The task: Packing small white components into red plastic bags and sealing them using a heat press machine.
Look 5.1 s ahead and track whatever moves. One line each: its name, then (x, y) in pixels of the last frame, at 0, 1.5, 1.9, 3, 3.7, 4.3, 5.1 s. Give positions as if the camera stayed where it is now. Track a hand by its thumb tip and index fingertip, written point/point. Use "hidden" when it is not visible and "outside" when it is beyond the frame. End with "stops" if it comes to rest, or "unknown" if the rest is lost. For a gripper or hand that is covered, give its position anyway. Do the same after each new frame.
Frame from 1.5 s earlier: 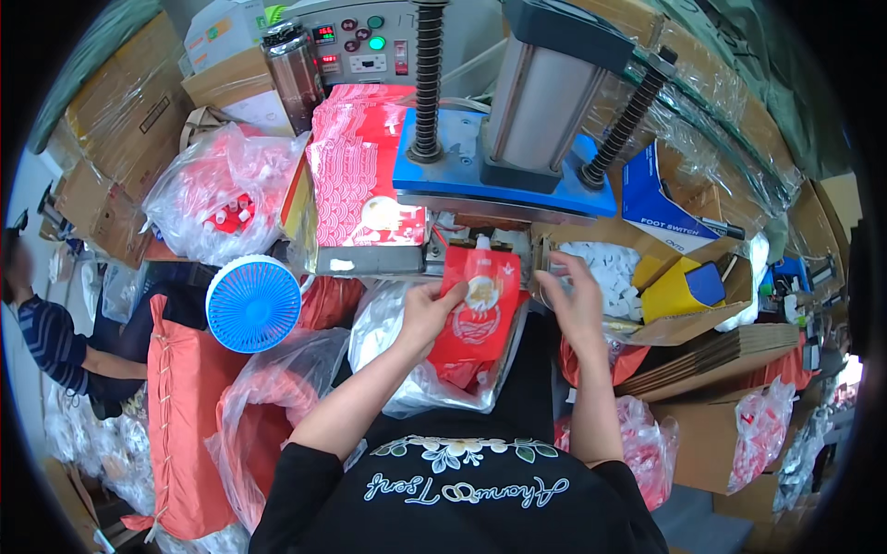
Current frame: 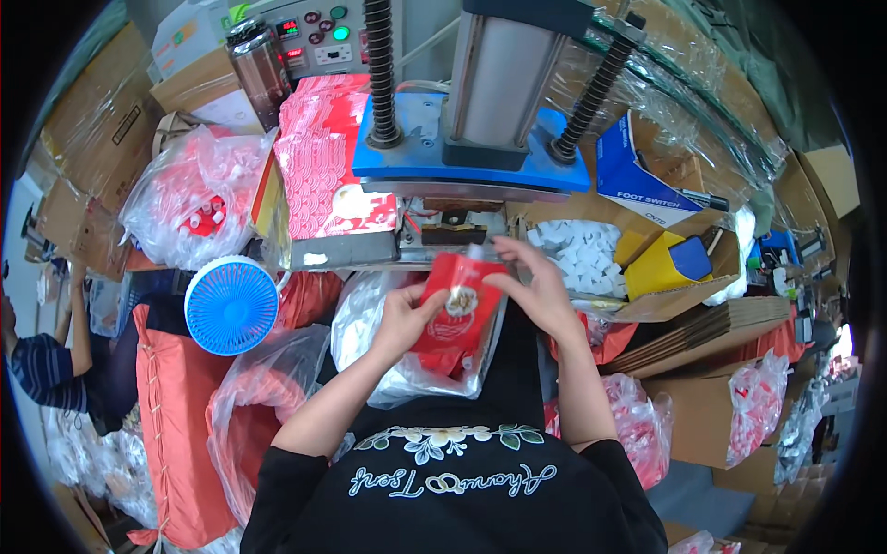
red printed pouch: hidden (450, 299) (457, 281) hidden hidden hidden hidden
red printed pouch: hidden hidden hidden (453, 314) (451, 267) (451, 267) hidden
red printed pouch: hidden hidden hidden hidden (348, 194) (430, 317) (450, 278)
white plastic spout: hidden hidden hidden (472, 279) (460, 256) (450, 237) hidden
left hand: (447, 294)/(449, 299) (433, 302)/(433, 306) (434, 254)/(443, 258) (436, 317)/(436, 317) (385, 243)/(364, 213) (417, 322)/(419, 316) (416, 241)/(415, 235)
right hand: (496, 279)/(503, 245) (484, 282)/(486, 255) (558, 255)/(563, 245) (475, 290)/(480, 264) (546, 269)/(548, 264) (478, 304)/(475, 289) (534, 254)/(532, 236)

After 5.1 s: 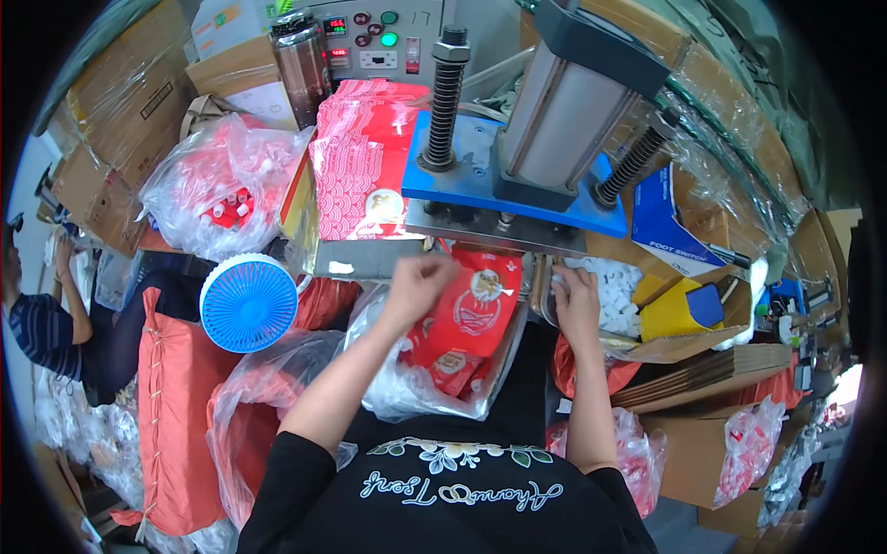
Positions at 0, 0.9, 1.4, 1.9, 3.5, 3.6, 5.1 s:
red printed pouch: hidden (470, 343) (487, 304) (485, 306) hidden hidden hidden
red printed pouch: hidden hidden hidden (388, 202) (477, 316) (478, 310) hidden
left hand: (447, 261)/(447, 254) (455, 344)/(452, 342) (469, 273)/(474, 282) (394, 209)/(391, 177) (468, 304)/(470, 308) (469, 299)/(471, 305) (465, 315)/(464, 321)
right hand: (559, 285)/(560, 267) (494, 325)/(498, 307) (583, 308)/(593, 294) (569, 301)/(578, 294) (518, 295)/(523, 270) (535, 292)/(542, 270) (530, 295)/(540, 274)

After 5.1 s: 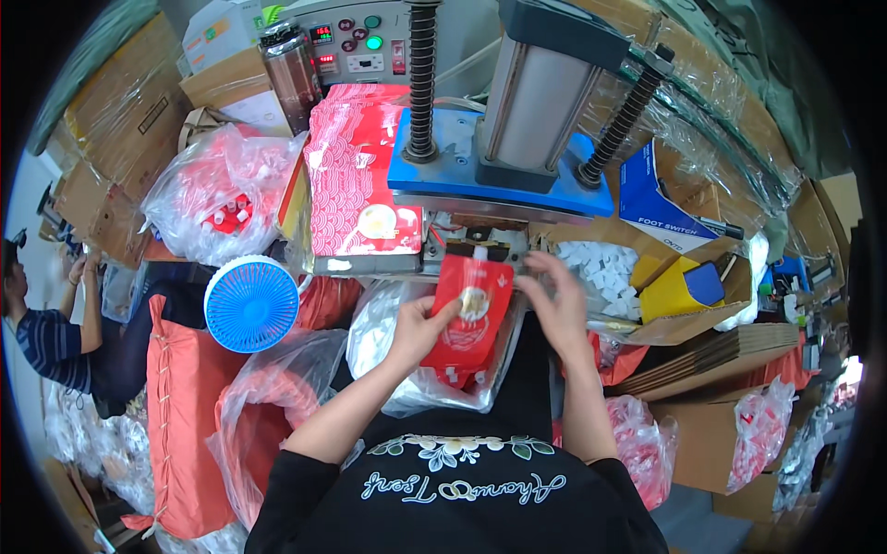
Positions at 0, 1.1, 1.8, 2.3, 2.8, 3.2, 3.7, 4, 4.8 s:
red printed pouch: (467, 312) (472, 273) hidden hidden hidden hidden hidden hidden hidden
red printed pouch: hidden (450, 322) (474, 326) (474, 292) (476, 290) hidden hidden hidden hidden
red printed pouch: hidden hidden hidden hidden (400, 276) (464, 343) (483, 293) (479, 287) hidden
red printed pouch: hidden hidden hidden hidden hidden hidden hidden (368, 206) (467, 343)
white plastic spout: hidden (496, 306) (498, 287) hidden hidden hidden hidden hidden hidden
white plastic spout: hidden hidden hidden hidden (546, 278) (486, 314) hidden hidden hidden
left hand: (460, 307)/(459, 313) (426, 339)/(430, 328) (462, 325)/(460, 325) (456, 269)/(452, 270) (382, 299)/(383, 293) (445, 343)/(443, 342) (468, 273)/(473, 280) (402, 262)/(382, 225) (449, 339)/(450, 340)
right hand: (523, 283)/(532, 262) (503, 315)/(506, 296) (505, 298)/(507, 274) (554, 276)/(554, 258) (547, 286)/(555, 270) (487, 320)/(490, 303) (604, 295)/(618, 281) (569, 291)/(574, 281) (485, 317)/(489, 297)

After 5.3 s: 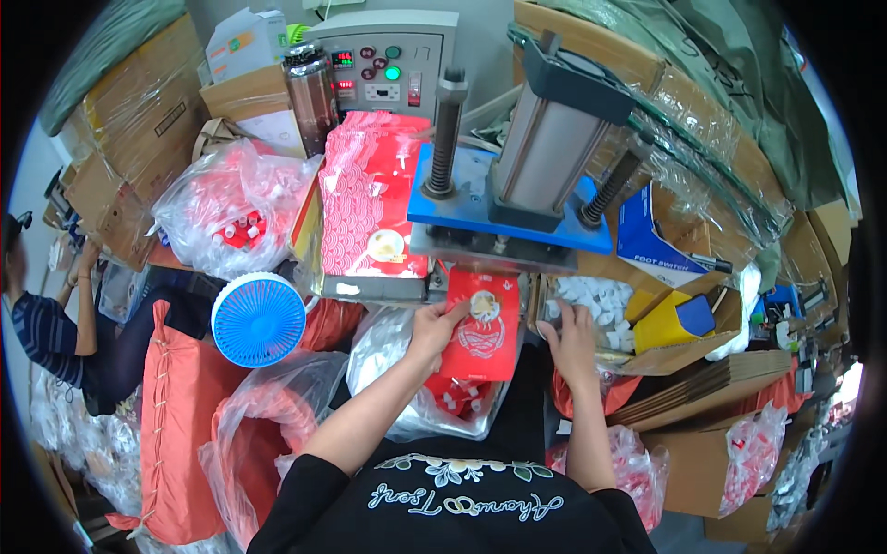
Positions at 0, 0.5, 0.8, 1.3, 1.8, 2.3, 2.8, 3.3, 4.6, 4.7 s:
red printed pouch: hidden (393, 295) (442, 324) (478, 365) (478, 330) (472, 308) hidden hidden hidden hidden
red printed pouch: hidden hidden hidden hidden hidden hidden (420, 320) (474, 353) hidden hidden
red printed pouch: hidden hidden hidden hidden hidden hidden hidden hidden (424, 303) (457, 327)
white plastic spout: (485, 315) (482, 292) (480, 279) hidden hidden hidden hidden hidden hidden hidden
white plastic spout: hidden hidden (538, 318) (506, 350) (487, 272) hidden hidden hidden hidden hidden
white plastic spout: hidden hidden hidden hidden hidden hidden (527, 310) (488, 308) hidden hidden
left hand: (467, 301)/(470, 306) (377, 315)/(378, 295) (428, 346)/(427, 341) (457, 370)/(456, 366) (468, 318)/(471, 326) (386, 291)/(372, 255) (404, 344)/(400, 330) (460, 346)/(457, 350) (416, 312)/(414, 297) (441, 333)/(444, 321)
right hand: (546, 325)/(563, 302) (566, 310)/(563, 303) (538, 327)/(542, 309) (504, 356)/(501, 342) (570, 289)/(567, 274) (554, 296)/(552, 288) (524, 320)/(530, 311) (515, 327)/(519, 305) (604, 309)/(618, 295) (602, 309)/(613, 293)

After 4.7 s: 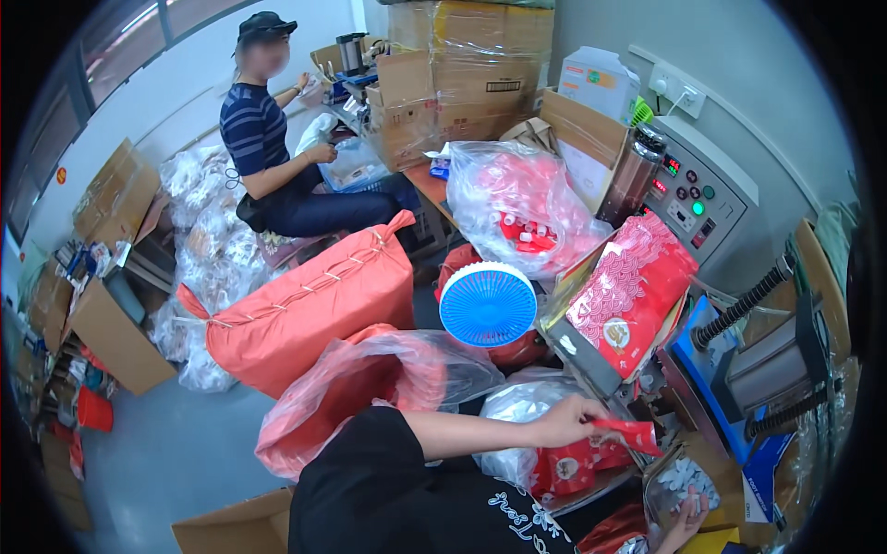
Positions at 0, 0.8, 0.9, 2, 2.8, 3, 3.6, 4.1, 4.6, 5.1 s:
red printed pouch: (624, 435) (608, 457) (622, 453) (640, 433) hidden hidden hidden hidden hidden hidden
red printed pouch: hidden hidden hidden (594, 438) (614, 440) (618, 443) (618, 443) hidden hidden hidden
red printed pouch: hidden hidden hidden hidden hidden hidden (611, 420) (609, 454) (626, 441) (626, 441)
white plastic spout: hidden (649, 433) (650, 430) (664, 406) hidden hidden hidden hidden hidden hidden
white plastic spout: hidden hidden hidden hidden hidden hidden (666, 478) (644, 425) hidden hidden
left hand: (600, 429)/(608, 423) (598, 445)/(590, 449) (618, 435)/(612, 440) (578, 445)/(579, 441) (623, 418)/(619, 422) (619, 386)/(621, 370) (585, 425)/(587, 422) (602, 442)/(594, 445) (621, 398)/(623, 382) (585, 411)/(589, 407)
right hand: (684, 503)/(699, 498) (653, 466)/(669, 452) (675, 480)/(684, 470) (643, 473)/(652, 463) (664, 512)/(679, 506) (660, 501)/(672, 497) (662, 481)/(671, 475) (649, 461)/(663, 450) (666, 482)/(671, 478) (660, 478)/(669, 471)

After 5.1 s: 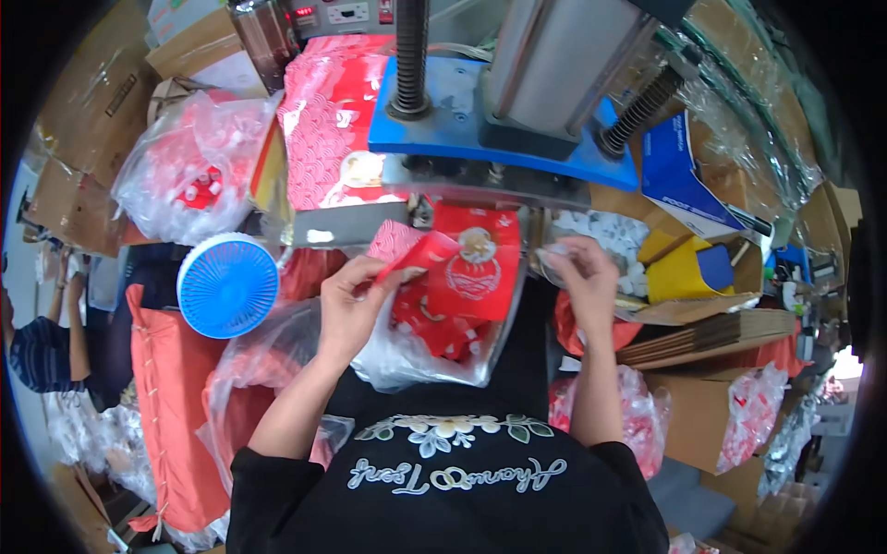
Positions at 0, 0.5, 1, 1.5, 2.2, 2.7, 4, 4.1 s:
red printed pouch: (412, 252) (467, 293) (476, 262) (476, 262) hidden hidden hidden hidden
red printed pouch: hidden hidden hidden (405, 237) (481, 265) (481, 267) hidden hidden
red printed pouch: hidden hidden hidden hidden hidden (361, 165) (480, 266) (479, 265)
white plastic spout: (557, 251) (485, 223) hidden hidden hidden hidden hidden hidden
white plastic spout: hidden hidden hidden (579, 247) (481, 195) hidden hidden hidden
left hand: (398, 277)/(398, 269) (456, 282)/(455, 286) (434, 223)/(423, 204) (388, 263)/(391, 255) (469, 243)/(473, 250) (391, 232)/(361, 187) (468, 239)/(473, 248) (468, 241)/(473, 248)
right hand: (553, 259)/(557, 245) (525, 252)/(530, 229) (583, 245)/(589, 233) (578, 254)/(579, 239) (591, 223)/(592, 220) (579, 236)/(584, 230) (508, 320)/(506, 310) (498, 320)/(495, 307)

